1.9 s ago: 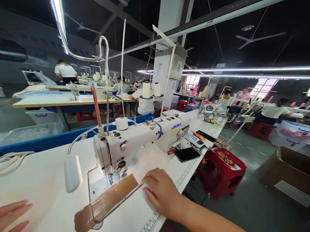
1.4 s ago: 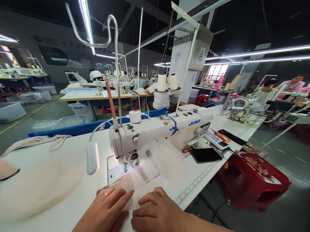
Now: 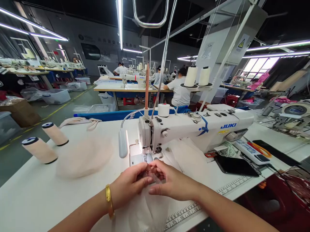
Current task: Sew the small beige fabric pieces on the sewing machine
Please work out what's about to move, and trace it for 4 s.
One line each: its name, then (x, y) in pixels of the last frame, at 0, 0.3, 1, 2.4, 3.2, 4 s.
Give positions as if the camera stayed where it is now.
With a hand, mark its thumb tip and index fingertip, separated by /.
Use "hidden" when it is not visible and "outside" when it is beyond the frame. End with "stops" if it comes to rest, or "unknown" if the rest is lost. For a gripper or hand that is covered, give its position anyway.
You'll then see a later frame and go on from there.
sheer beige fabric piece: (149, 203) (148, 196) (151, 197) (149, 196) (149, 197) (150, 194)
left hand: (157, 178)/(148, 181) (149, 174)/(139, 177) (150, 175)/(144, 182) (151, 173)/(144, 178) (151, 172)/(145, 178) (145, 169)/(147, 179)
right hand: (149, 193)/(148, 171) (147, 176)/(151, 175) (147, 172)/(151, 174) (149, 172)/(151, 177) (149, 173)/(152, 177) (151, 167)/(151, 168)

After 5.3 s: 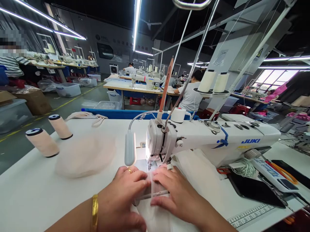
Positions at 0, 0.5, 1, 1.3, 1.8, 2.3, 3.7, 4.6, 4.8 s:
sheer beige fabric piece: (153, 198) (153, 174) (154, 172) (153, 174) (153, 191) (153, 188) (152, 181) (151, 176) (150, 174)
left hand: (145, 219)/(151, 193) (142, 179)/(146, 178) (145, 175)/(144, 182) (151, 173)/(146, 183) (150, 189)/(146, 203) (143, 179)/(147, 188) (142, 178)/(147, 190) (142, 173)/(146, 184) (141, 170)/(145, 180)
right hand: (151, 201)/(154, 188) (163, 170)/(157, 175) (164, 165)/(161, 174) (164, 169)/(164, 182) (152, 218)/(167, 206) (152, 199)/(165, 194) (162, 181)/(157, 189) (161, 178)/(157, 187) (160, 177)/(157, 185)

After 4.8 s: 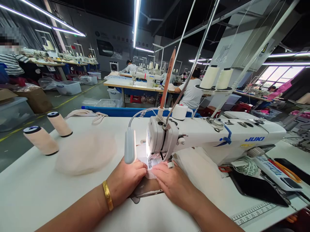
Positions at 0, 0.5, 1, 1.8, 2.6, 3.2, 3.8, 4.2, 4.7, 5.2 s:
sheer beige fabric piece: (151, 172) (150, 167) (151, 193) (152, 187) (152, 178) (151, 169) (147, 164) (135, 184) (140, 187) (146, 203)
left hand: (141, 167)/(145, 178) (142, 165)/(144, 175) (148, 187)/(144, 191) (147, 178)/(147, 188) (143, 180)/(148, 193) (140, 174)/(145, 181) (142, 171)/(145, 160) (128, 170)/(128, 168) (134, 170)/(134, 171) (142, 177)/(143, 188)
right hand: (161, 175)/(157, 182) (159, 173)/(152, 175) (157, 186)/(147, 183) (164, 181)/(160, 187) (163, 184)/(155, 188) (165, 178)/(156, 179) (164, 175)/(153, 171) (146, 201)/(133, 199) outside (146, 193)/(149, 173)

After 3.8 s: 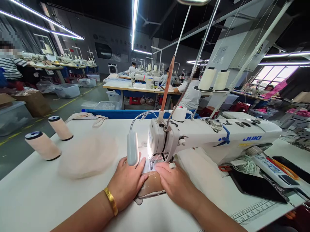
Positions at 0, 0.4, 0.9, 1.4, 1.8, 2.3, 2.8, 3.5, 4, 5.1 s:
sheer beige fabric piece: (149, 165) (138, 186) (143, 189) (150, 204) (153, 201) (153, 202) (153, 203) (152, 204) (152, 201) (154, 202)
left hand: (144, 172)/(146, 161) (130, 172)/(130, 170) (136, 172)/(136, 173) (145, 178)/(146, 189) (144, 176)/(150, 180) (143, 178)/(157, 173) (143, 180)/(155, 177) (144, 180)/(152, 181) (140, 180)/(150, 182) (144, 179)/(157, 179)
right hand: (166, 176)/(155, 173) (149, 202)/(137, 201) outside (149, 194)/(151, 174) (157, 183)/(157, 186) (158, 183)/(162, 191) (157, 184)/(158, 191) (157, 185)/(156, 192) (159, 184)/(155, 178) (161, 180)/(157, 183)

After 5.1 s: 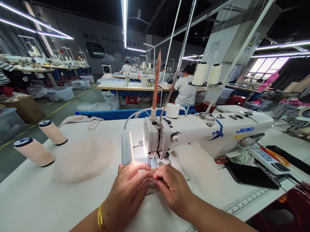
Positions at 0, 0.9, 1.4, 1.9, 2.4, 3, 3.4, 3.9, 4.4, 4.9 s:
left hand: (141, 178)/(154, 177) (142, 175)/(150, 180) (141, 176)/(156, 175) (140, 176)/(152, 181) (143, 176)/(152, 180) (144, 175)/(151, 184) (143, 175)/(150, 183) (141, 175)/(151, 177) (141, 175)/(154, 174) (140, 173)/(153, 175)
right hand: (158, 178)/(154, 181) (156, 179)/(155, 183) (154, 181)/(155, 185) (154, 180)/(156, 186) (154, 182)/(157, 186) (153, 182)/(156, 186) (154, 182)/(157, 185) (156, 180)/(157, 184) stops

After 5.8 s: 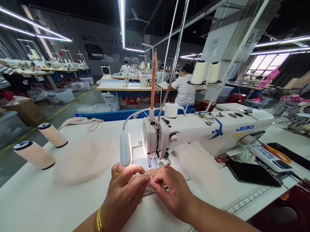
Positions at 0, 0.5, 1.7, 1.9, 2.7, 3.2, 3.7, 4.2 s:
sheer beige fabric piece: (150, 200) (150, 200) (152, 202) (152, 203) (162, 217) (159, 206) (157, 199) (158, 195)
left hand: (139, 174)/(150, 179) (141, 174)/(150, 181) (144, 183)/(155, 173) (143, 182)/(153, 181) (149, 187)/(148, 193) (151, 181)/(149, 192) (149, 180)/(154, 177) (147, 179)/(153, 176)
right hand: (155, 181)/(157, 187) (154, 181)/(157, 186) (156, 182)/(157, 188) (156, 181)/(155, 186) (157, 178)/(160, 182) (159, 176)/(158, 181) (160, 173)/(156, 177) (161, 171)/(155, 175)

